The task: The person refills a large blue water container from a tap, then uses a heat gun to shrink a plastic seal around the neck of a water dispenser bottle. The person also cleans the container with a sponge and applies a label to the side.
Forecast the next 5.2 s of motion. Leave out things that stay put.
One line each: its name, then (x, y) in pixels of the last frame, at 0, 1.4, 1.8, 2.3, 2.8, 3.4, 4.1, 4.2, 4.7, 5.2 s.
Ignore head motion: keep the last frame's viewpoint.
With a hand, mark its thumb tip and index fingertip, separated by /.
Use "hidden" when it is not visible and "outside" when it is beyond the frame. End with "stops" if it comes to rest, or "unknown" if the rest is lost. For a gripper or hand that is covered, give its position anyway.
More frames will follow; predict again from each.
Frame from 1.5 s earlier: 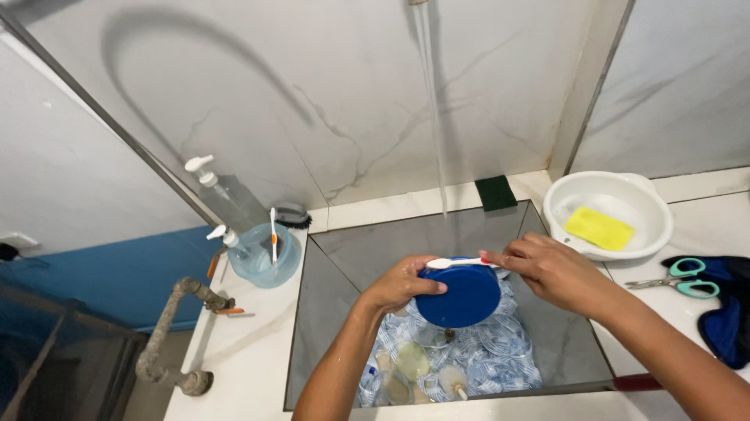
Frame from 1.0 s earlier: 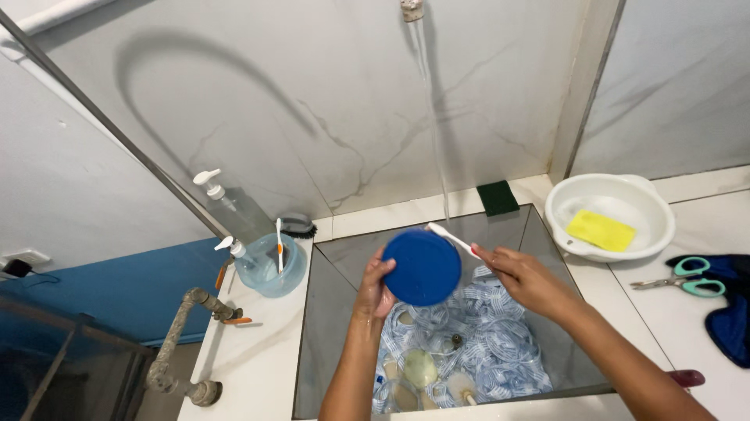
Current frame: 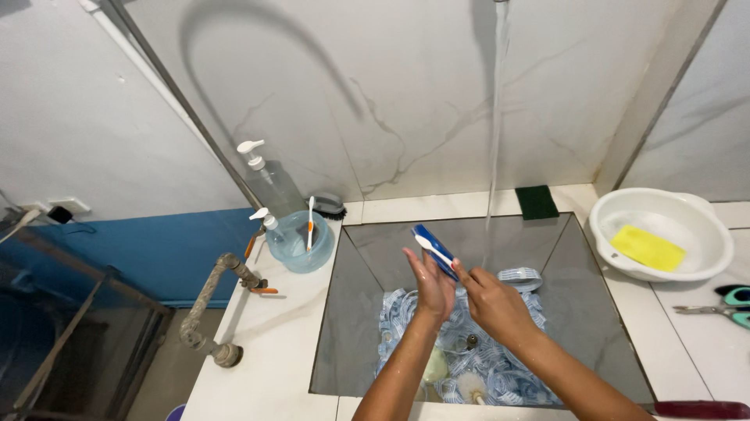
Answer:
round blue lid: (436, 251) (476, 237) (456, 214) (489, 217) (537, 270) outside hidden hidden hidden hidden
red and white toothbrush: (439, 255) (661, 251) stops
left hand: (397, 249)/(429, 232) (456, 202)/(462, 205) (459, 246)/(465, 241) (481, 243)/(485, 239) (540, 260)/(538, 261) outside unknown
right hand: (476, 298)/(459, 267) (470, 193)/(464, 203) (488, 198)/(477, 197) (549, 250)/(541, 242) outside/(697, 410) unknown

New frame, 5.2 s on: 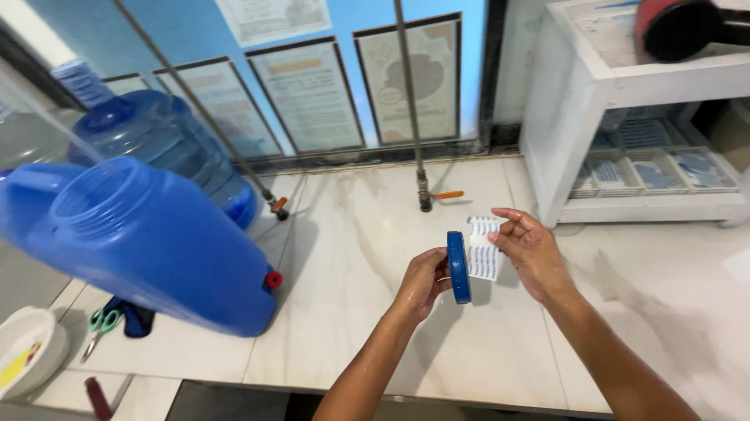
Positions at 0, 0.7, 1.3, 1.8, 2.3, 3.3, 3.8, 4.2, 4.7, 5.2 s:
round blue lid: (458, 267) (412, 255) (364, 243) (388, 261) (401, 250) (419, 285) (466, 272) (536, 236) (470, 225) (414, 216)
large printed plastic seal band: (484, 247) (402, 261) (378, 260) (390, 260) (410, 263) (411, 279) (455, 265) (523, 233) (495, 216) (421, 209)
red and black heat gun: (686, 26) (686, 26) (686, 26) (686, 26) (686, 26) (686, 26) (686, 26) (686, 26) (640, 36) (668, 40)
left hand: (443, 250)/(458, 256) (383, 254)/(391, 252) (340, 251)/(346, 249) (358, 263)/(367, 259) (389, 288)/(400, 287) (393, 290)/(407, 283) (449, 271)/(459, 267) (517, 236)/(523, 228) (484, 207)/(490, 204) (414, 199)/(417, 194)
right hand: (491, 238)/(492, 214) (427, 269)/(421, 258) (426, 286)/(415, 250) (427, 250)/(422, 236) (435, 230)/(426, 220) (431, 242)/(418, 232) (476, 237)/(460, 234) (543, 203)/(533, 191) (659, 64)/(674, 37) (696, 178)/(668, 161)

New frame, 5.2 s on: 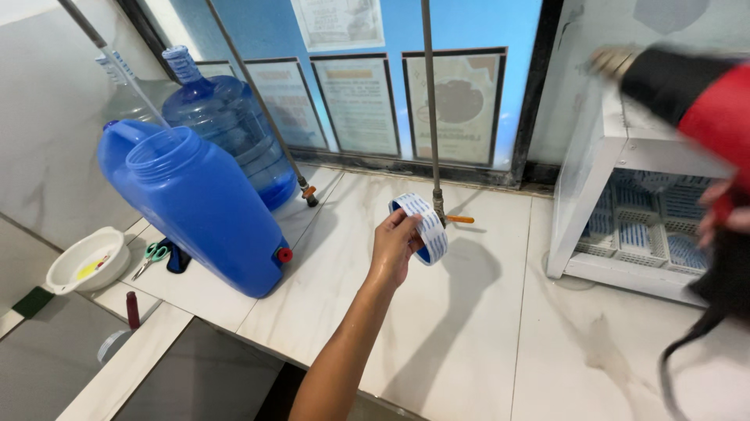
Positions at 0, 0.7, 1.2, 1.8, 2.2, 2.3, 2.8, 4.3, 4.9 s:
round blue lid: (415, 230) (389, 230) (396, 213) (386, 229) (399, 243) (401, 243) (375, 243) (322, 280) (326, 294)
large printed plastic seal band: (422, 226) (395, 227) (394, 225) (386, 232) (395, 243) (397, 243) (378, 233) (323, 281) (328, 296)
red and black heat gun: (703, 117) (538, 331) (547, 348) (570, 318) (560, 297) (551, 291) (524, 330) (510, 281) outside
left hand: (417, 216)/(423, 212) (390, 215)/(394, 212) (363, 212)/(370, 208) (340, 237)/(350, 222) (356, 247)/(369, 233) (356, 246)/(372, 233) (348, 237)/(369, 224) (339, 300)/(342, 290) (626, 244)/(628, 244)
right hand: (712, 264)/(688, 240) (511, 364)/(506, 351) (524, 387)/(515, 370) (561, 365)/(538, 348) (551, 344)/(528, 331) (543, 344)/(522, 330) (508, 373)/(509, 347) (499, 326)/(489, 316) outside

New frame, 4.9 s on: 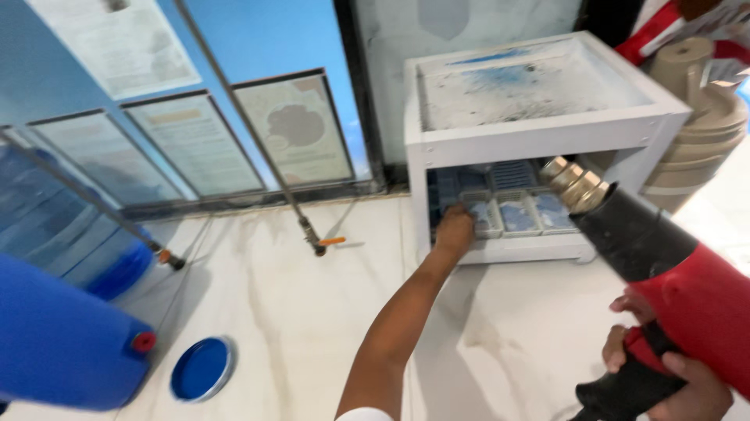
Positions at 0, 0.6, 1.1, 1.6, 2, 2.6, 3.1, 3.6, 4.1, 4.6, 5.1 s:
red and black heat gun: (677, 287) (639, 270) (580, 258) (320, 289) (253, 305) (246, 307) (247, 303) (237, 310) (203, 320) stops
small printed plastic seal sleeve: hidden hidden (439, 237) (196, 357) (133, 379) hidden hidden (142, 347) (150, 347) (160, 343) (161, 342)
left hand: (471, 224)/(473, 223) (475, 215)/(466, 205) (430, 244)/(421, 226) (196, 355)/(187, 365) (146, 377)/(140, 387) (156, 350)/(153, 340) (170, 342)/(170, 338) (168, 353)/(167, 347) (160, 354)/(167, 343) (167, 353)/(170, 343) (169, 354)/(177, 341)
right hand: (668, 360)/(630, 302) (629, 320)/(594, 263) (576, 313)/(531, 270) (331, 328)/(311, 315) (259, 347)/(248, 329) (248, 349)/(240, 329) (248, 342)/(242, 327) (237, 342)/(237, 341) (200, 353)/(205, 356) stops

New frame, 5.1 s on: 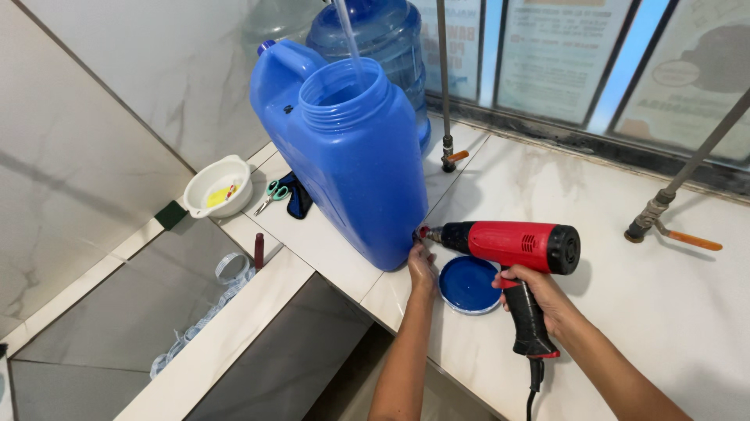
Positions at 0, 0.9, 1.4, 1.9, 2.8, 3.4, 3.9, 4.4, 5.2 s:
red and black heat gun: (512, 247) hidden hidden outside (369, 72) (354, 20) outside outside outside
small printed plastic seal sleeve: (422, 233) (438, 235) (438, 235) (438, 235) hidden hidden hidden hidden hidden
tiny printed plastic seal sleeve: hidden hidden hidden outside (198, 61) (217, 35) (212, 33) (212, 45) (212, 45)
left hand: (420, 245)/(422, 235) outside outside outside (276, 52)/(278, 52) (316, 36)/(314, 32) (317, 37)/(318, 34) (309, 49)/(313, 38) (312, 54)/(310, 46)

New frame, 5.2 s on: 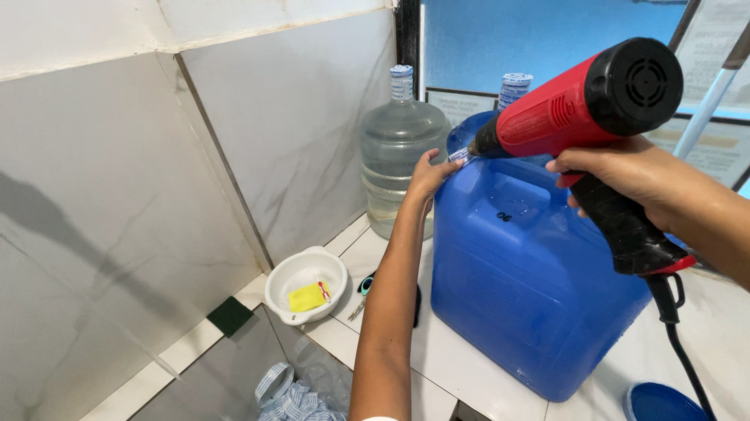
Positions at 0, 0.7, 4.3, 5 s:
red and black heat gun: (580, 117) (563, 109) hidden hidden
left hand: (457, 163)/(437, 153) (414, 159)/(415, 162) unknown
right hand: (552, 171)/(561, 175) (538, 157)/(544, 162) outside (375, 281)/(371, 276)

